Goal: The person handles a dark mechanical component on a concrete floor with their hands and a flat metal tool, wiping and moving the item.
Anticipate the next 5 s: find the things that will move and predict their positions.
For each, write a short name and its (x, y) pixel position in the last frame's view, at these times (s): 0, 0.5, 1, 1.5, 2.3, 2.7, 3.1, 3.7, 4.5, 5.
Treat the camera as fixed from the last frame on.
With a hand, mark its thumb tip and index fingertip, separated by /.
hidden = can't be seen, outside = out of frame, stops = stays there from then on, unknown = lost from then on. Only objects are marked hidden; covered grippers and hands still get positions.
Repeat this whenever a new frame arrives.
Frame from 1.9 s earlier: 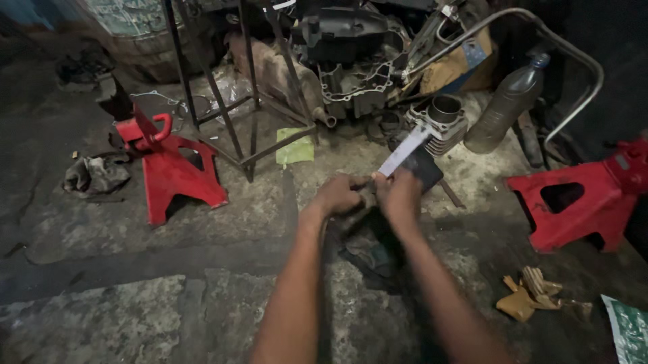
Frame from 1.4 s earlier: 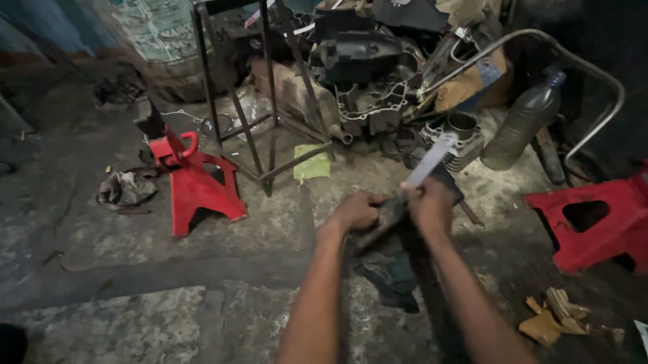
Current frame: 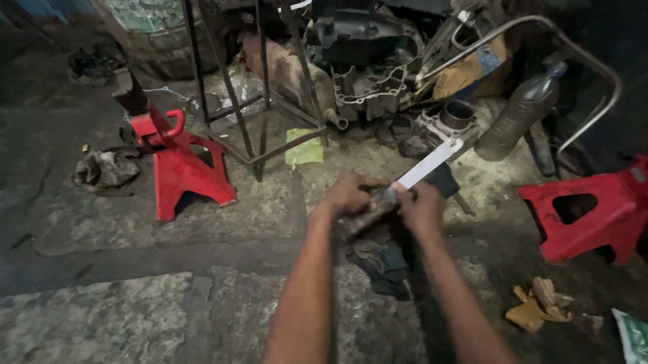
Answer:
flat silver metal blade: (426, 165) (427, 161) (424, 159) (439, 163) (432, 159) (421, 169) (453, 173) (432, 172) (443, 181) (452, 185)
dark engine casing cover: (393, 199) (392, 195) (392, 195) (395, 193) (397, 193) (396, 189) (400, 187) stops
left hand: (367, 207)/(382, 182) (371, 204)/(383, 178) (371, 200)/(380, 177) (373, 200)/(380, 176) (373, 200)/(379, 178) (375, 199)/(382, 176) stops
right hand: (397, 183)/(402, 187) (398, 180)/(401, 184) (396, 179)/(402, 184) (408, 180)/(410, 181) (400, 177)/(405, 179) (399, 191)/(404, 201) (422, 185)/(418, 194) (405, 194)/(408, 204) (420, 189)/(418, 198) (421, 192)/(414, 196)

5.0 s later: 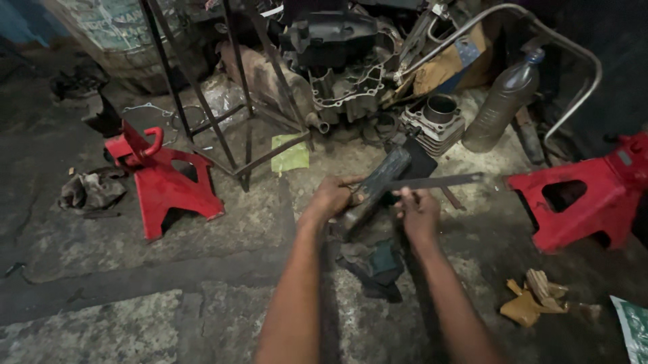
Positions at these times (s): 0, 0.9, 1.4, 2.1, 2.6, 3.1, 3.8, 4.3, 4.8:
flat silver metal blade: (433, 183) (432, 188) (410, 180) (421, 166) (411, 162) (438, 149) (396, 164) (423, 155) (405, 178)
dark engine casing cover: (384, 189) (384, 188) (359, 196) (375, 196) (386, 209) stops
left hand: (358, 198)/(364, 178) (360, 196)/(362, 178) (325, 202)/(325, 189) (347, 198)/(347, 187) (368, 211)/(370, 194) (377, 231)/(371, 208) (377, 238)/(369, 219) (381, 237)/(370, 221) (379, 237)/(370, 226)
right hand: (402, 191)/(397, 196) (403, 192)/(396, 197) (382, 197)/(382, 202) (389, 186)/(390, 189) (397, 192)/(402, 187) (409, 180)/(414, 178) (379, 199)/(384, 195) (392, 187)/(397, 185) (374, 206)/(382, 211)

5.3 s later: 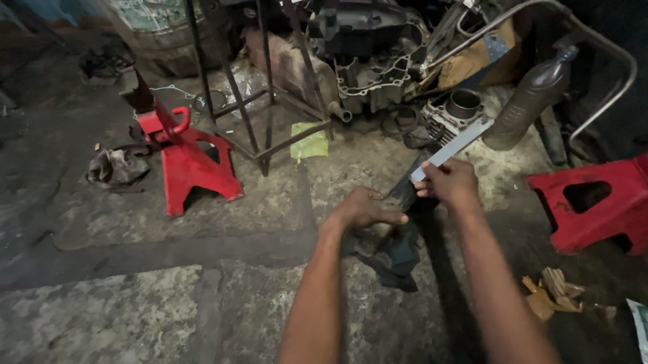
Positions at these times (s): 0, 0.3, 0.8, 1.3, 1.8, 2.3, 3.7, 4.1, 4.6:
flat silver metal blade: (452, 150) (425, 156) (433, 152) (433, 164) (432, 150) (419, 152) (428, 150) (417, 156) (415, 158)
right hand: (422, 163)/(419, 167) (404, 179)/(406, 182) (406, 175)/(415, 175) (409, 179)/(415, 191) (408, 178)/(413, 177) (401, 181)/(406, 177) (411, 179)/(417, 179) (395, 188)/(405, 189) (393, 192)/(401, 191)

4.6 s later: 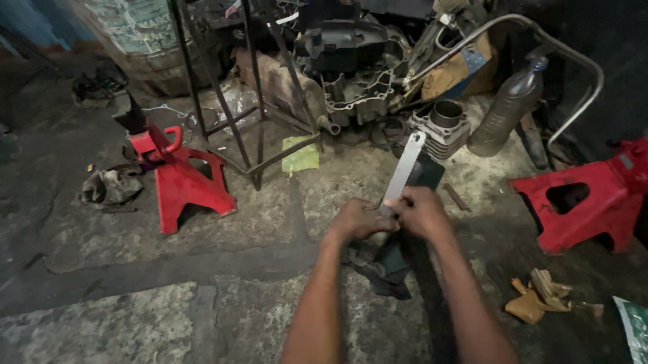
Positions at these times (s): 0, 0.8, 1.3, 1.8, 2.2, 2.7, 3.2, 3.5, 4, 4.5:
flat silver metal blade: (403, 170) (402, 167) (407, 167) (407, 169) (467, 168) (437, 134) (417, 155) (444, 133) (442, 135) (456, 144)
left hand: (394, 228)/(377, 222) (394, 228)/(378, 219) (392, 226)/(377, 220) (397, 229)/(386, 222) (395, 232)/(377, 212) (406, 231)/(398, 206) (400, 233)/(381, 208) (404, 232)/(386, 208) (402, 235)/(383, 210) (401, 238)/(381, 210)
right hand: (384, 203)/(392, 203) (386, 199)/(394, 197) (389, 195)/(395, 193) (388, 197)/(396, 199) (430, 185)/(431, 186) (418, 162)/(432, 162) (404, 183)/(413, 179) (423, 163)/(431, 159) (420, 162)/(425, 158) (422, 163)/(430, 171)

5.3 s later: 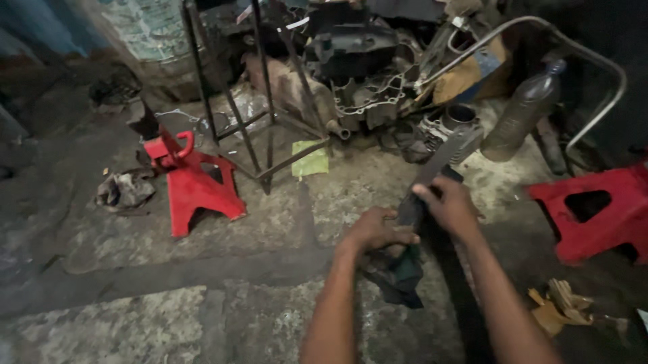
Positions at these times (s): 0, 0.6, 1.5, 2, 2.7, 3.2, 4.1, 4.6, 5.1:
flat silver metal blade: (439, 161) (456, 162) (487, 187) (449, 167) (410, 171) (429, 162) (410, 168) stops
dark engine casing cover: (414, 209) (414, 202) (397, 186) (398, 190) (397, 192) (401, 191) (401, 194) stops
left hand: (412, 243)/(394, 218) (411, 239)/(391, 224) (369, 194)/(366, 212) (380, 197)/(373, 217) (378, 200)/(374, 215) (380, 199)/(369, 219) (378, 195)/(372, 212) (378, 195)/(370, 214) (378, 194)/(371, 209)
right hand: (418, 190)/(428, 188) (424, 187)/(436, 192) (439, 191)/(439, 184) (416, 198)/(421, 180) (400, 193)/(403, 197) (412, 183)/(415, 189) (397, 201)/(404, 197) (397, 204)/(402, 195) (393, 197)/(403, 192)

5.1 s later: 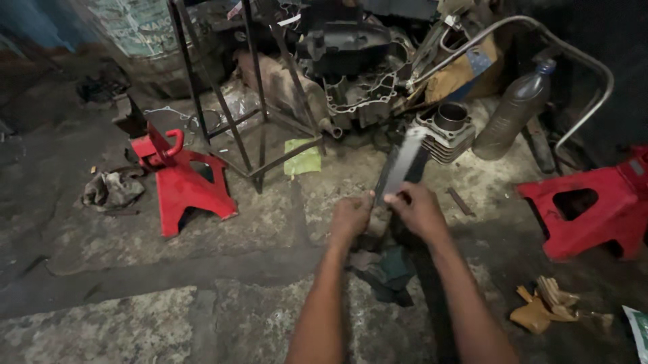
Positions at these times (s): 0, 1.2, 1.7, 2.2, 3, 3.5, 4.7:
flat silver metal blade: (402, 166) (407, 162) (401, 164) (412, 156) (415, 165) (423, 165) (416, 144)
left hand: (372, 191)/(365, 207) (368, 195)/(364, 217) (366, 202)/(369, 199) (342, 182)/(354, 198) (345, 211)/(351, 213) (381, 221)/(373, 215) (383, 221)/(376, 214)
right hand: (386, 195)/(396, 190) (391, 190)/(399, 188) (384, 193)/(394, 190) (387, 186)/(396, 189) (388, 192)/(397, 189) (396, 189)/(403, 191) (397, 169)/(406, 172)

